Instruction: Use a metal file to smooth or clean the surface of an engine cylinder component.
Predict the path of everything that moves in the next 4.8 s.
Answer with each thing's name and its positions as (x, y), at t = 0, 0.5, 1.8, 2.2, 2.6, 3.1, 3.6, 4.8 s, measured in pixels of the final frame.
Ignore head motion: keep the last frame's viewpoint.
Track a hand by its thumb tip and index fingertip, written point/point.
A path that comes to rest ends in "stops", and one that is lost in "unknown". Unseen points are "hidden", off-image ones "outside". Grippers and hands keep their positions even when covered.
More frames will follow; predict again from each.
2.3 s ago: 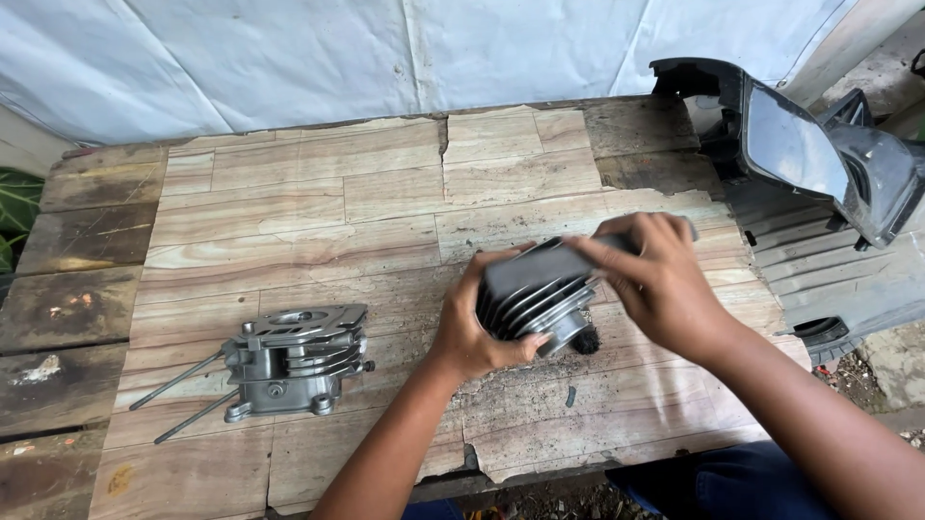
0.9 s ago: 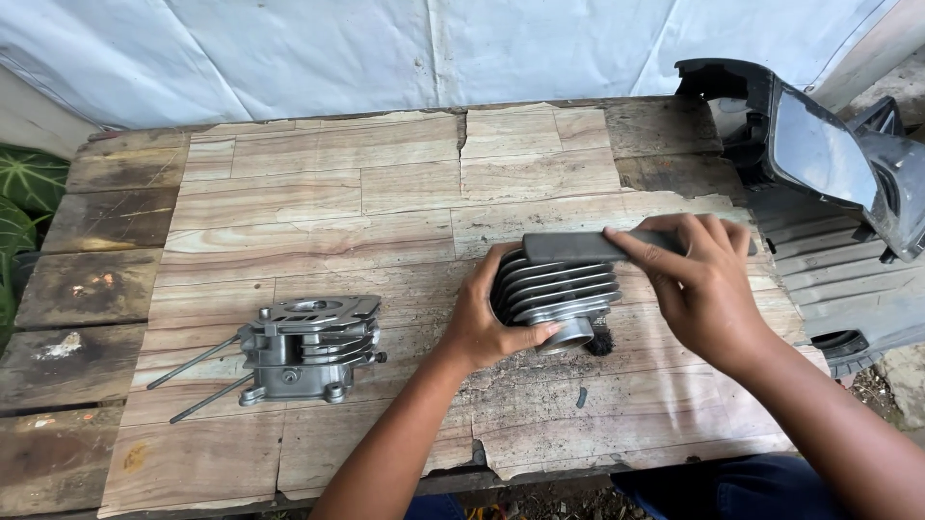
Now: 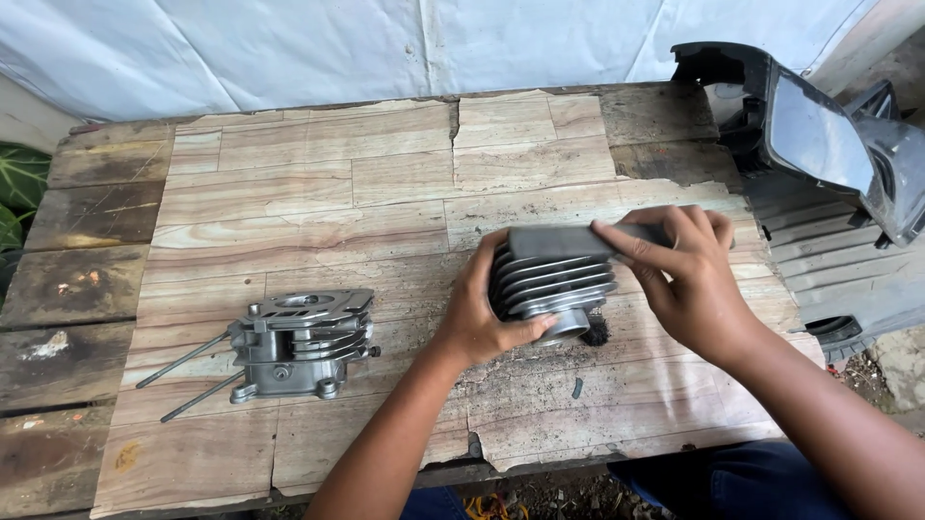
flat gray metal file: (614, 240) (597, 271) (600, 273) (615, 236) (609, 247) (612, 233) (589, 248) (591, 248)
left hand: (559, 326)/(536, 236) (561, 330)/(533, 245) (547, 321)/(529, 244) (542, 325)/(529, 244) (539, 317)/(521, 236) (538, 305)/(513, 235) (548, 304)/(513, 229) (555, 327)/(527, 250)
right hand: (622, 254)/(598, 232) (614, 286)/(588, 271) (634, 283)/(603, 248) (646, 250)/(622, 217) (641, 259)/(613, 226) (643, 250)/(617, 216) (628, 280)/(607, 220) (633, 268)/(612, 228)

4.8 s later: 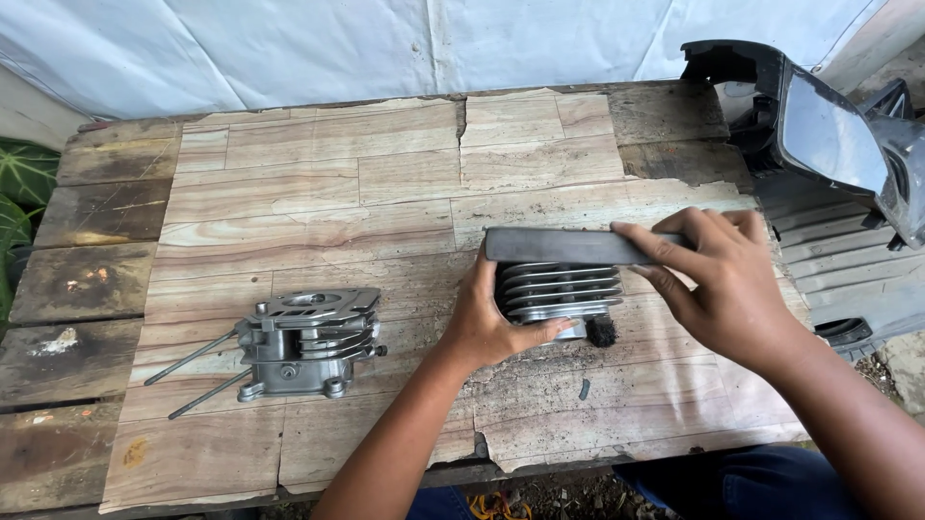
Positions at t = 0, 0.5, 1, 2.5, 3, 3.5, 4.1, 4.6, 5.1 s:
flat gray metal file: (600, 247) (578, 283) (565, 301) (544, 297) (568, 235) (592, 257) (609, 249) (595, 273) (600, 231)
right hand: (642, 268)/(621, 226) (623, 292)/(596, 260) (614, 314)/(583, 279) (596, 309)/(569, 279) (613, 262)/(595, 224) (638, 285)/(607, 242) (651, 283)/(623, 227) (643, 299)/(613, 241) (651, 276)/(632, 223)

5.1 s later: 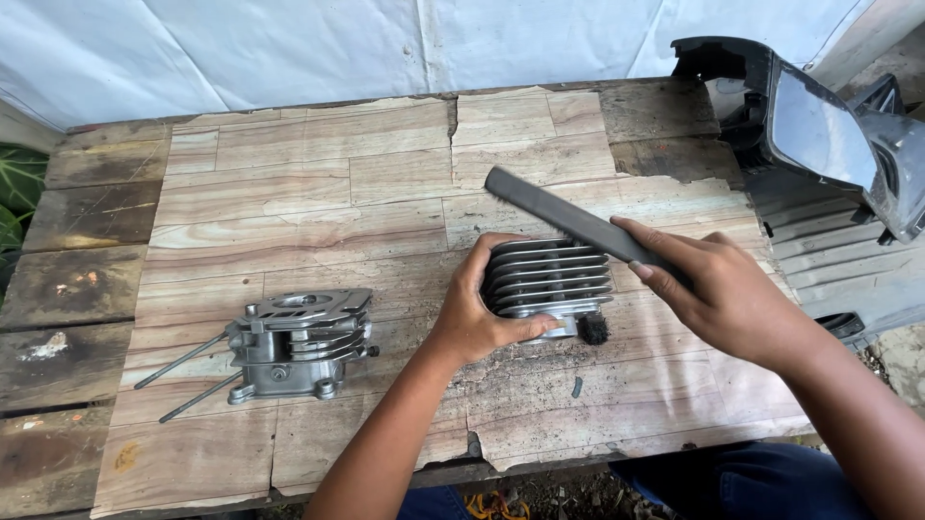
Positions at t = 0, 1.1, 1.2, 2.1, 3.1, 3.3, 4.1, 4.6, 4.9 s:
flat gray metal file: (590, 230) (535, 309) (551, 267) (579, 242) (573, 285) (576, 277) (585, 235) (552, 253) (557, 240)
left hand: (553, 330)/(528, 250) (547, 331)/(525, 251) (542, 334)/(535, 269) (549, 332)/(526, 242) (548, 335)/(527, 253) (546, 332)/(524, 255) (550, 329)/(526, 250) (545, 332)/(525, 250) (549, 332)/(523, 243)
right hand: (640, 274)/(622, 221) (600, 328)/(565, 286) (610, 289)/(588, 244) (634, 281)/(609, 225) (630, 307)/(592, 262) (636, 303)/(596, 255) (634, 274)/(613, 219) (615, 291)/(588, 234) (612, 280)/(594, 224)

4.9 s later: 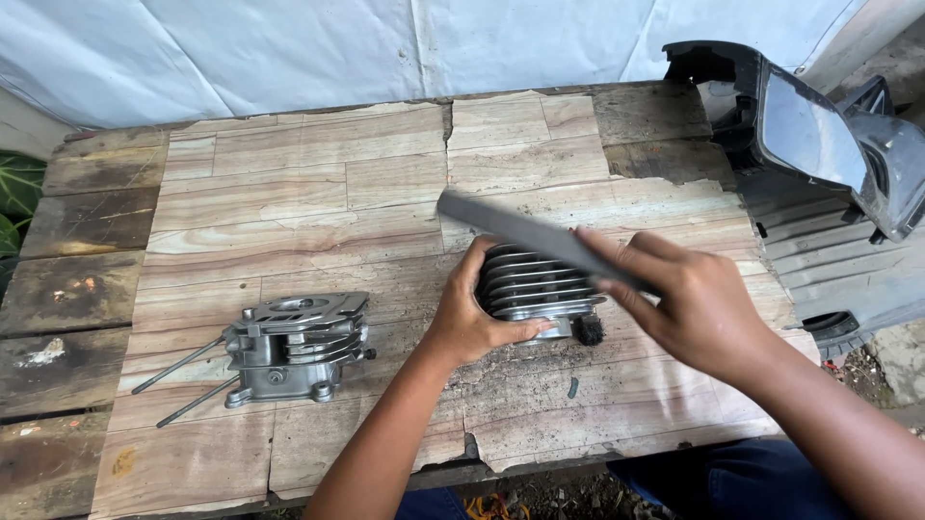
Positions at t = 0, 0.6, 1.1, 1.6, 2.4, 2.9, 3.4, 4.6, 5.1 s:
flat gray metal file: (549, 241) (560, 247) (556, 291) (547, 296) (531, 272) (588, 255) (608, 263) (603, 297) (598, 275)
right hand: (604, 280)/(585, 225) (611, 286)/(594, 234) (610, 314)/(585, 265) (606, 323)/(578, 276) (582, 298)/(568, 255) (635, 290)/(615, 242) (652, 290)/(628, 249) (648, 318)/(613, 278) (647, 302)/(617, 261)

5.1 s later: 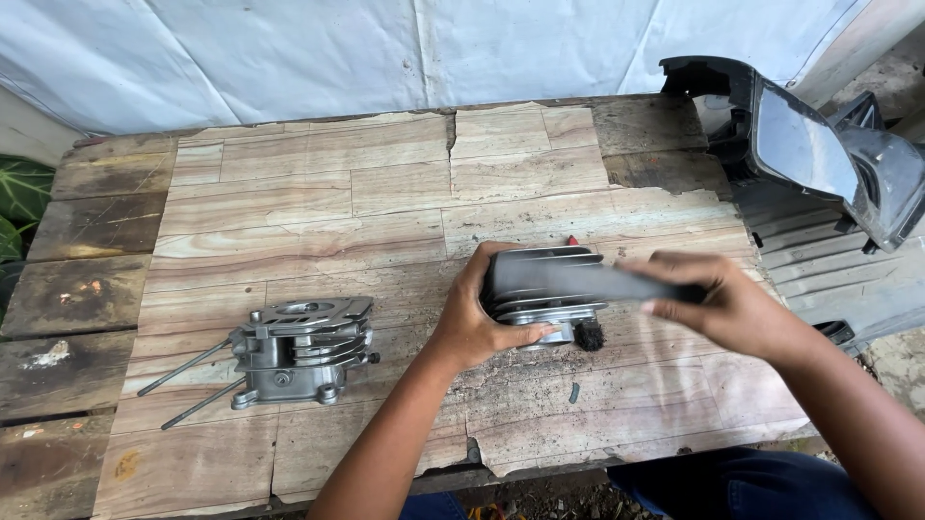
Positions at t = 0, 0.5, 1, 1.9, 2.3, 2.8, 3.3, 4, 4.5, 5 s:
flat gray metal file: (598, 282) (572, 256) (543, 306) (538, 310) (538, 285) (525, 292) (569, 252) (593, 266) (611, 251) (611, 301)
right hand: (647, 308)/(617, 267) (622, 297)/(603, 241) (600, 328)/(576, 282) (597, 333)/(570, 288) (596, 308)/(572, 265) (582, 320)/(562, 273) (623, 289)/(603, 236) (649, 300)/(622, 255) (660, 293)/(636, 243) (662, 326)/(628, 284)

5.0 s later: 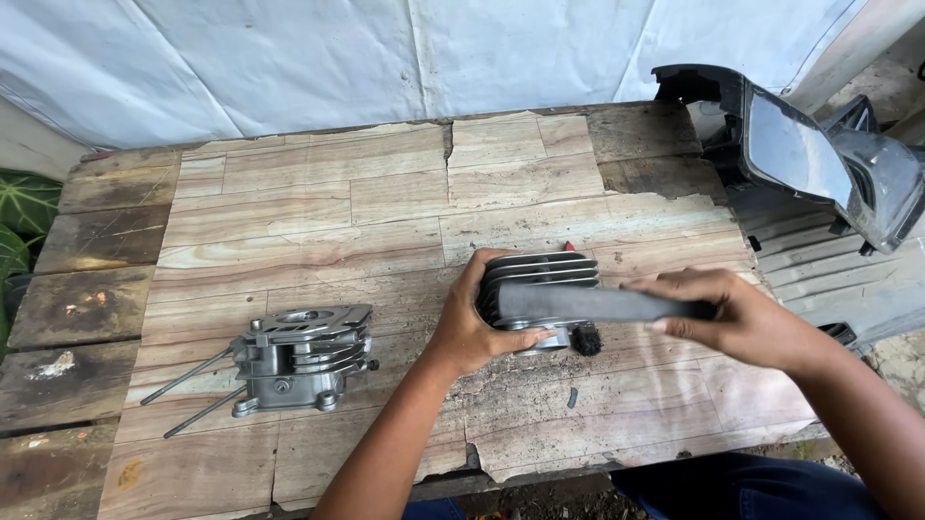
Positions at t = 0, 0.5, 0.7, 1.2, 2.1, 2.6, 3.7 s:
flat gray metal file: (607, 305) (615, 302) (622, 258) (580, 306) (562, 299) (566, 260) (526, 305)
right hand: (657, 329)/(623, 288) (665, 328)/(630, 288) (669, 298)/(650, 255) (634, 324)/(602, 289) (619, 325)/(593, 277) (617, 291)/(597, 246) (583, 323)/(560, 280)

